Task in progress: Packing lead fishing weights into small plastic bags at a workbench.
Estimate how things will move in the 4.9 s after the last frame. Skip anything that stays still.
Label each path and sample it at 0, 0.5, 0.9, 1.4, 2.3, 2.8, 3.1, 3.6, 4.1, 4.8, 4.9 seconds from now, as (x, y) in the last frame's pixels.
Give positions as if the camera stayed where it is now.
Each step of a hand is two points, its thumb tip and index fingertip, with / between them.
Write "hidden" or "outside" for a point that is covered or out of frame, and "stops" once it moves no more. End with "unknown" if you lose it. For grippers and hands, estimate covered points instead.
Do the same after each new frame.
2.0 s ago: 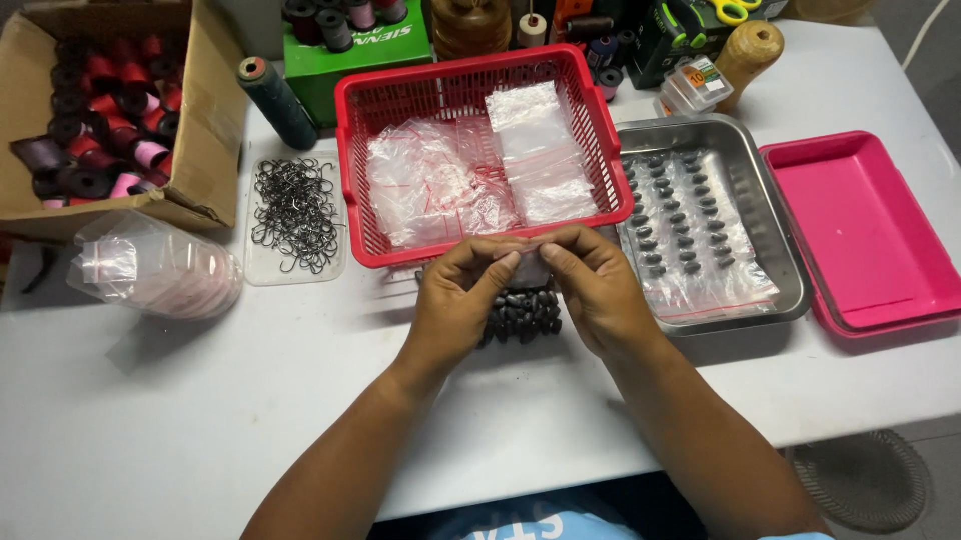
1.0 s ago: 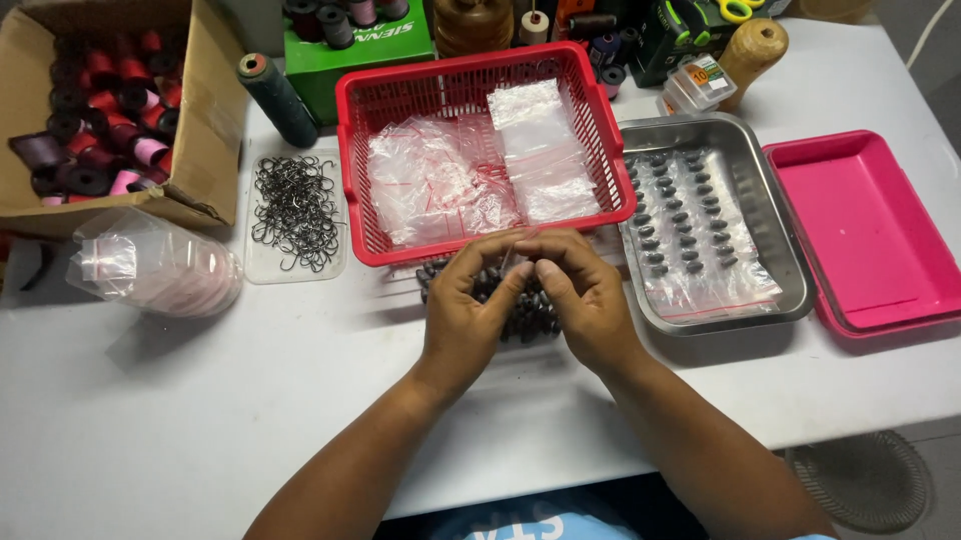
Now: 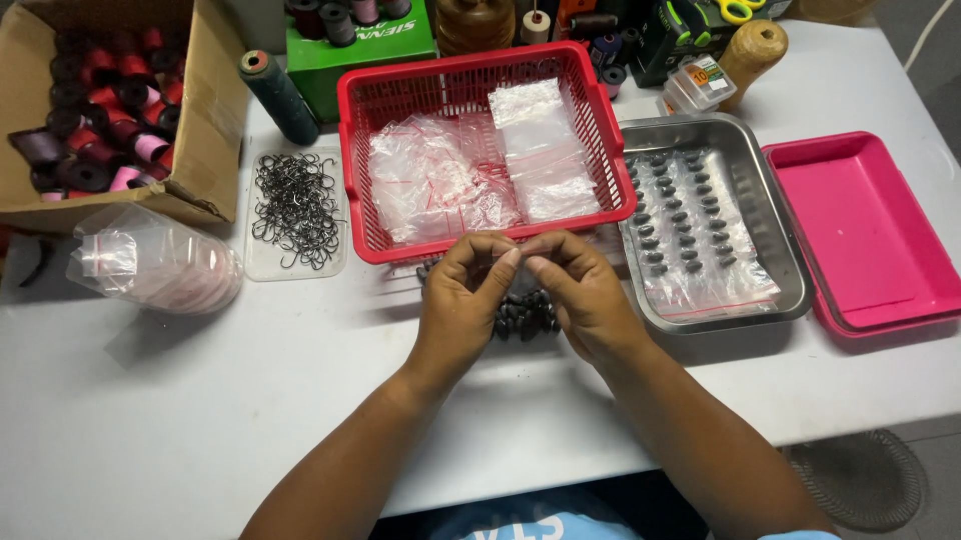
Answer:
small clear zip bag with lead weight: (522, 274) (526, 273) (521, 272) (524, 269) (530, 266) (533, 274) (532, 275) (534, 273) (550, 264) (552, 262) (542, 258)
left hand: (515, 255)/(515, 256) (516, 257)/(516, 257) (510, 252)/(511, 253) (520, 257)/(522, 256) (521, 258)/(522, 255) (532, 266)/(530, 264) (558, 309)/(551, 266) (556, 304)/(549, 273) (553, 287)/(556, 273) (531, 273)/(532, 263) (528, 269)/(532, 258)
right hand: (526, 259)/(519, 247) (543, 252)/(527, 248) (533, 255)/(521, 242) (536, 252)/(525, 243) (540, 252)/(529, 240) (531, 275)/(530, 265) (541, 264)/(536, 260) (540, 265)/(537, 266) (556, 261)/(550, 258) (533, 280)/(530, 261) (534, 273)/(533, 268)

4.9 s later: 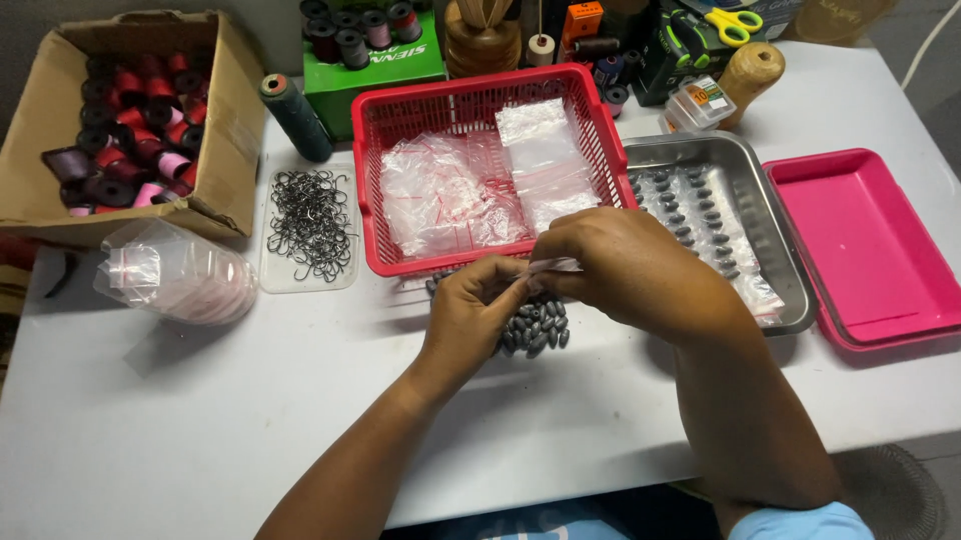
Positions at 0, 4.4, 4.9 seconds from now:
small clear zip bag with lead weight: (550, 270) (684, 290) (659, 314)
left hand: (536, 280)/(540, 269) outside (660, 350)/(657, 330)
right hand: (542, 284)/(541, 279) (692, 280)/(704, 297) (667, 323)/(668, 340)

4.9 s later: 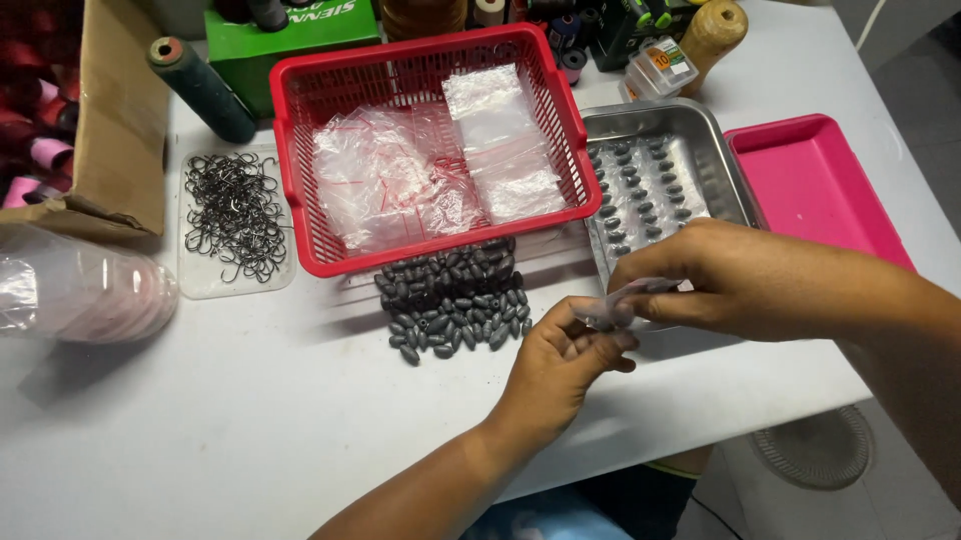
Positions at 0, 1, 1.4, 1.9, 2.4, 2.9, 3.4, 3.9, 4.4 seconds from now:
small clear zip bag with lead weight: (625, 303) (601, 305) (597, 304) (597, 304) (648, 272) (640, 271) (640, 269) (634, 284) (632, 282)
left hand: (626, 340)/(622, 319) (598, 329)/(603, 315) (607, 335)/(603, 318) (603, 329)/(597, 318) (670, 422)/(669, 403) (666, 431)/(668, 416) (668, 432)/(666, 416) (671, 442)/(669, 423) (670, 442)/(669, 423)
right hand: (632, 313)/(634, 330) (599, 317)/(608, 334) (593, 317)/(607, 332) (603, 316)/(610, 331) (658, 268)/(658, 274) (654, 260)/(647, 265) (657, 261)/(645, 265) (648, 312)/(640, 296) (641, 321)/(643, 291)

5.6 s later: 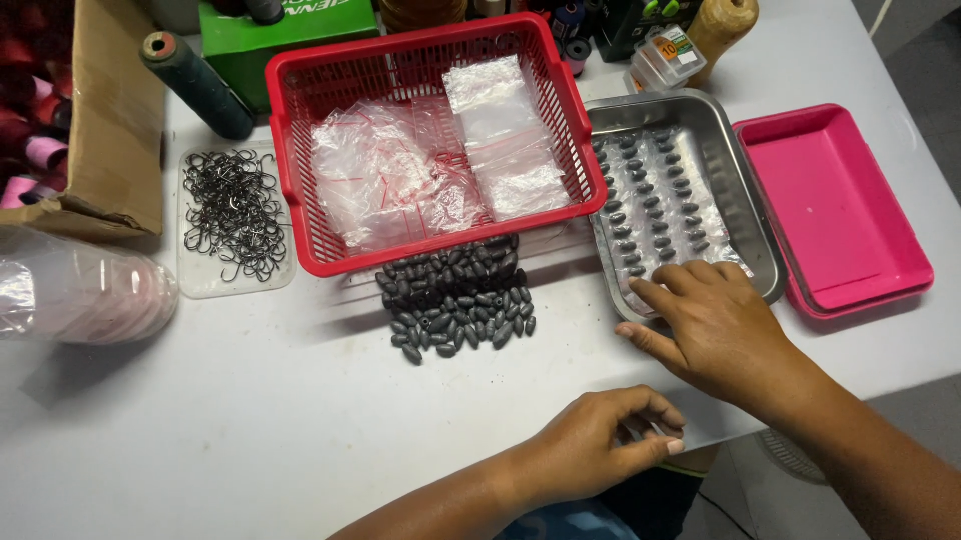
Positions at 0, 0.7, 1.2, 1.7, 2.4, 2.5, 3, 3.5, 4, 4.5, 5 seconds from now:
right hand: (624, 334)/(632, 284) (513, 467)/(502, 398) (516, 475)/(509, 394) (540, 454)/(540, 373) (539, 379)/(546, 362) stops

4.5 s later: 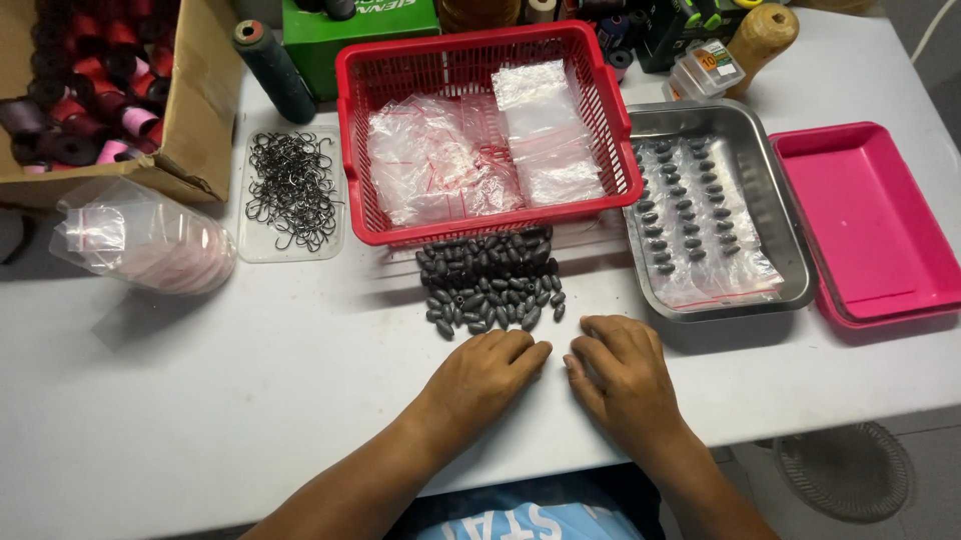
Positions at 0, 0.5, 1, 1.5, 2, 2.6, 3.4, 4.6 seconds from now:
oval lead fishing weight: hidden (525, 348) (513, 214) (501, 235) (505, 233) (522, 230) (526, 236) (516, 234)
left hand: (519, 368)/(543, 350) (531, 361)/(534, 336) (518, 224)/(523, 194) (514, 233)/(493, 225) (523, 232)/(498, 226) (527, 241)/(526, 219) (522, 242)/(528, 225) (526, 244)/(521, 226)
right hand: (570, 359)/(576, 346) (570, 359)/(574, 345) (618, 176)/(618, 172) (591, 210)/(594, 196) (623, 184)/(624, 173) (619, 183)/(627, 171) (625, 185)/(632, 166) (611, 184)/(622, 176)

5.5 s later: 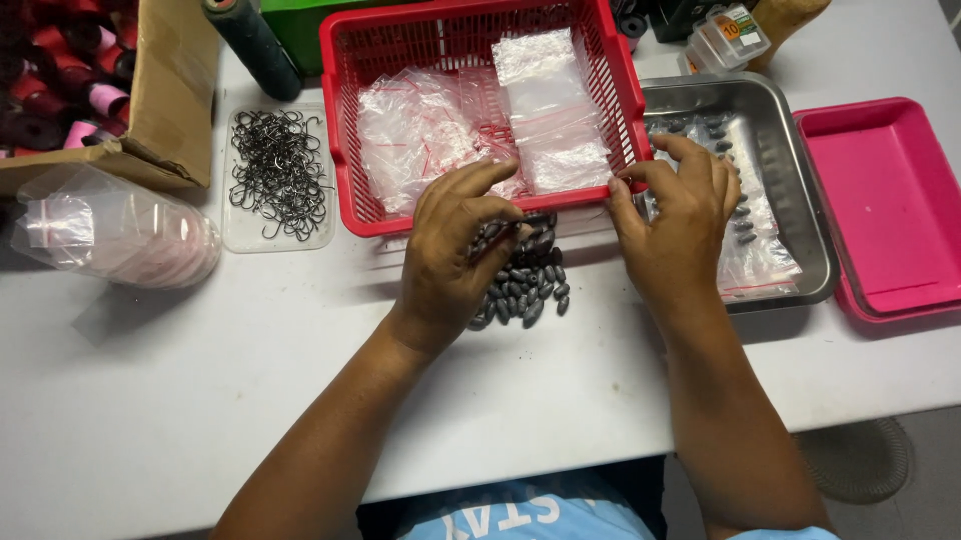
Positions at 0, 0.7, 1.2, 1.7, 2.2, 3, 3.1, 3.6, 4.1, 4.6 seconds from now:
oval lead fishing weight: (518, 226) (518, 224) (521, 225) (527, 227) (545, 246) (531, 254) stops
thin wire: hidden (568, 218) (546, 232) (543, 227) (563, 228) (544, 225) (546, 224) (544, 230) stops
left hand: (528, 226)/(517, 211) (522, 227)/(518, 214) (526, 229)/(522, 216) (527, 231)/(524, 216) (548, 254)/(551, 233) (527, 253)/(537, 243) (528, 253)/(538, 243) stops
right hand: (615, 180)/(628, 181) (603, 225)/(595, 213) (567, 260)/(557, 246) (562, 255)/(549, 242) (594, 230)/(578, 215) (557, 190)/(544, 191) (562, 188)/(550, 195) (554, 199)/(543, 205) stops

